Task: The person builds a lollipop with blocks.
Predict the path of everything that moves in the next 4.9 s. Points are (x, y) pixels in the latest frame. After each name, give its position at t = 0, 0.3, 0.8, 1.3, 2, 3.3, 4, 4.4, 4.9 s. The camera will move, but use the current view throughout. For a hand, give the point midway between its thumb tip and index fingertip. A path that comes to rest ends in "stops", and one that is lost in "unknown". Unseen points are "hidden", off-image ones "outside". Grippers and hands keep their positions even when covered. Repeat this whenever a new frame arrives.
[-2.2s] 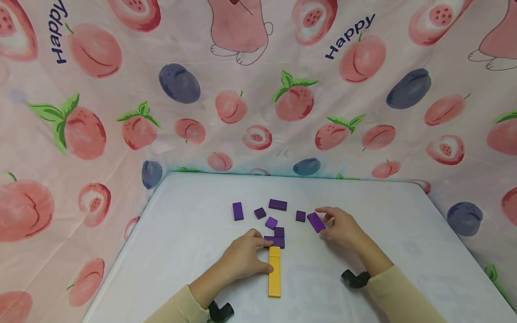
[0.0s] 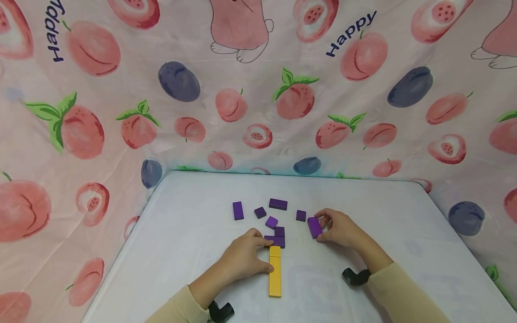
bright purple rectangular block: (315, 227) (312, 228) (305, 229) (297, 228) (291, 228) stops
right hand: (316, 228) (313, 229) (306, 230) (299, 229) (293, 228) stops

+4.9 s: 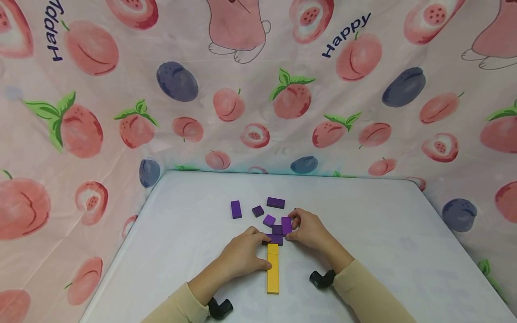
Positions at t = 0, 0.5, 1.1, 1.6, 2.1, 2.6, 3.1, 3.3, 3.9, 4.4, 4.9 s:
left hand: (273, 254) (273, 250) (271, 241) (268, 233) (266, 226) (267, 221) stops

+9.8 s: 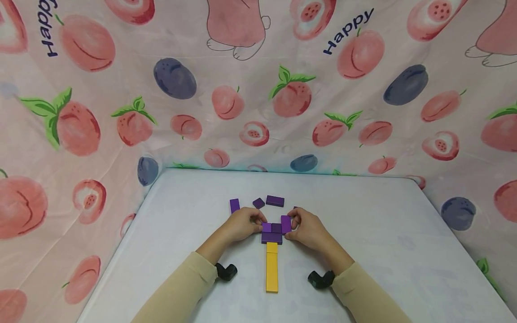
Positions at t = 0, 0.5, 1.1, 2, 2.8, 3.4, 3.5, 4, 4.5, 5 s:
left hand: (266, 226) (266, 225) (264, 223) (256, 214) (246, 207) (240, 207) stops

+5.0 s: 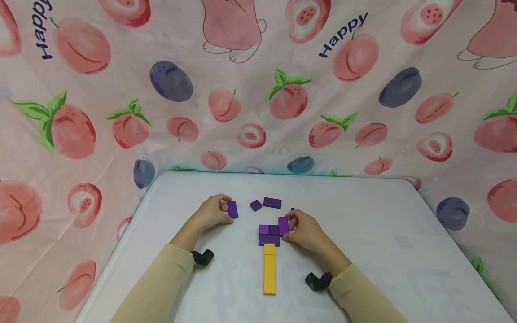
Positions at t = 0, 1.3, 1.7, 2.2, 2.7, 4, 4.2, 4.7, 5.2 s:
violet rectangular block: (233, 209) (237, 213) (240, 215) (243, 218) (248, 221) (254, 224) stops
left hand: (234, 210) (238, 214) (241, 215) (245, 218) (250, 221) (255, 226) stops

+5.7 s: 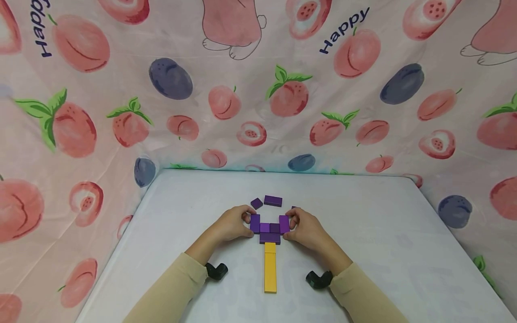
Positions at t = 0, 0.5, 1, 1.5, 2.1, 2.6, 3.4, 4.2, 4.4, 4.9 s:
left hand: (256, 225) (256, 225) (257, 225) (257, 224) (256, 224) (256, 224) (254, 213) (252, 205) (253, 203) (256, 202)

